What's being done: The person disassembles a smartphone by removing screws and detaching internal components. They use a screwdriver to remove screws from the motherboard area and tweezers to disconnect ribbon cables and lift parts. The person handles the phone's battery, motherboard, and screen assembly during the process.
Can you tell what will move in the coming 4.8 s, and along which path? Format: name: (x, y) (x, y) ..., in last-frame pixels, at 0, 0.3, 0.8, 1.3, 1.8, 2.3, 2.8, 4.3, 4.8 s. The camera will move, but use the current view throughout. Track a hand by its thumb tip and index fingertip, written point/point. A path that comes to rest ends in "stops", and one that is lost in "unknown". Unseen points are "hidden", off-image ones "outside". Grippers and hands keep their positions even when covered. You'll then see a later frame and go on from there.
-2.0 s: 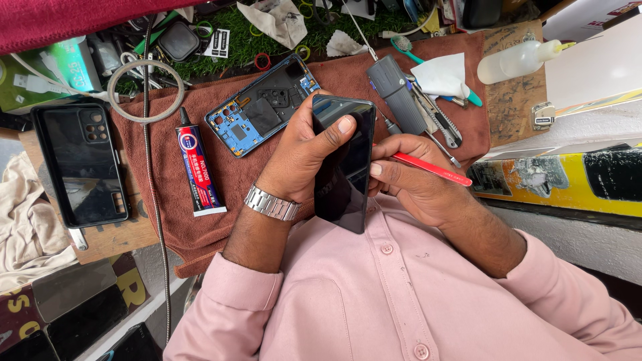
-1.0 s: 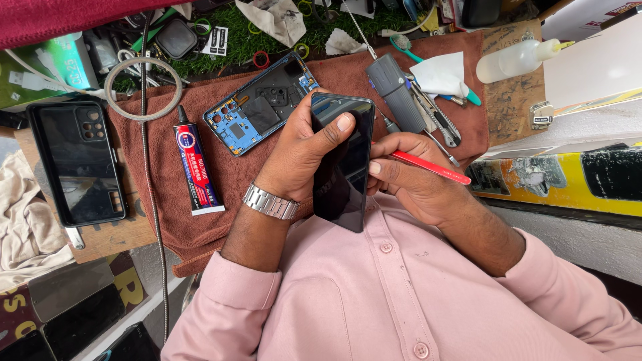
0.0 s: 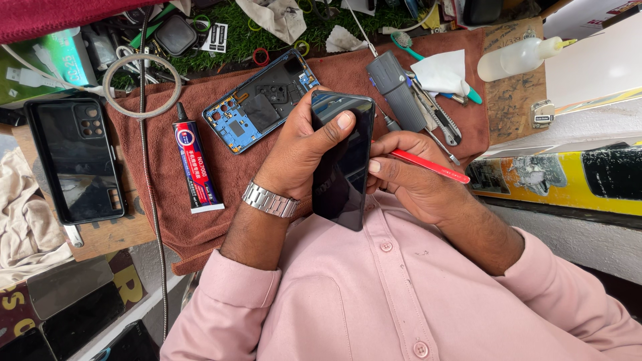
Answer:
black phone screen: (341, 159) (341, 159) (280, 165) (303, 174) (272, 180) stops
red tweezers: (423, 163) (423, 164) (417, 143) (385, 136) (395, 132) (443, 99) (457, 192) (438, 149) (396, 155)
small circuit board: hidden hidden (335, 141) (335, 141) (338, 142) (352, 104) (391, 124) (366, 116) (333, 92)
left hand: (350, 115)/(344, 103) (350, 115)/(345, 103) (309, 141)/(292, 119) (323, 164)/(307, 146) (333, 148)/(337, 130) (355, 116)/(357, 99) (370, 114)/(358, 111) (355, 106)/(354, 94) (327, 93)/(323, 73)
right hand: (379, 163)/(372, 155) (379, 163)/(370, 155) (387, 129)/(377, 114) (385, 155)/(367, 124) (388, 145)/(382, 114) (436, 125)/(425, 111) (430, 170)/(450, 145) (415, 131)/(414, 131) (378, 146)/(385, 139)

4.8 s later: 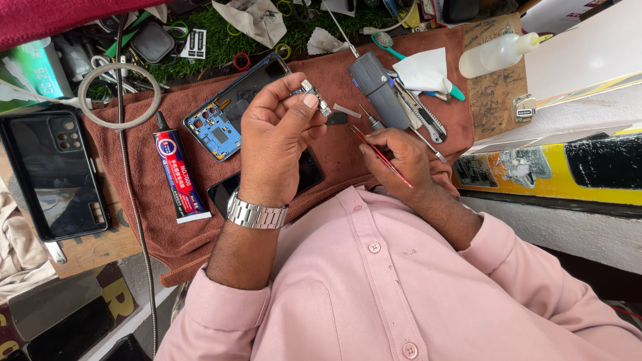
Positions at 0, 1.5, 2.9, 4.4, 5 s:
red tweezers: (382, 157) (419, 156) (407, 168) (396, 171) (395, 171)
small circuit board: (314, 97) (336, 111) (363, 119) (358, 122) (358, 123)
left hand: (308, 99)/(304, 78) (327, 109)/(331, 87) (346, 121)/(354, 96) (343, 122)/(352, 100) (341, 122)/(352, 102)
right hand: (364, 148)/(370, 141) (397, 136)/(385, 131) (384, 157)/(390, 142) (374, 160)/(382, 147) (373, 162)/(382, 147)

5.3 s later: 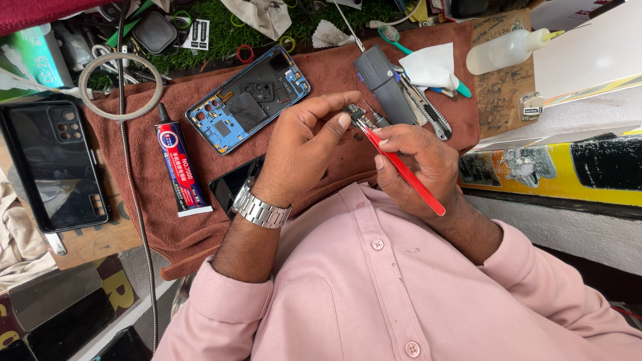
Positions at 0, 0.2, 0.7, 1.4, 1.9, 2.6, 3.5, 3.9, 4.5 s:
red tweezers: (400, 165) (400, 165) (401, 165) (414, 151) (387, 156) (398, 146) (371, 123) stops
small circuit board: (364, 116) (365, 115) (365, 117) (358, 122) (330, 104) (311, 97) (344, 99) (345, 113) (352, 121)
plastic squeeze bottle with yellow nozzle: (504, 51) (504, 51) (504, 51) (504, 51) (504, 51) (504, 51) (504, 51) (497, 49) (443, 87)
left hand: (347, 118)/(358, 96) (349, 119)/(360, 98) (351, 120)/(359, 99) (346, 119)/(361, 100) (317, 96)/(333, 75) (300, 91)/(309, 68) (337, 102)/(334, 85) (338, 112)/(347, 93) (336, 113)/(345, 104)
right hand: (379, 157)/(386, 142) (378, 156)/(385, 141) (380, 154)/(387, 139) (394, 136)/(399, 130) (370, 146)/(376, 140) (388, 145)/(395, 135) (467, 77)/(512, 69) (473, 58)/(513, 40) (445, 107)/(438, 66)

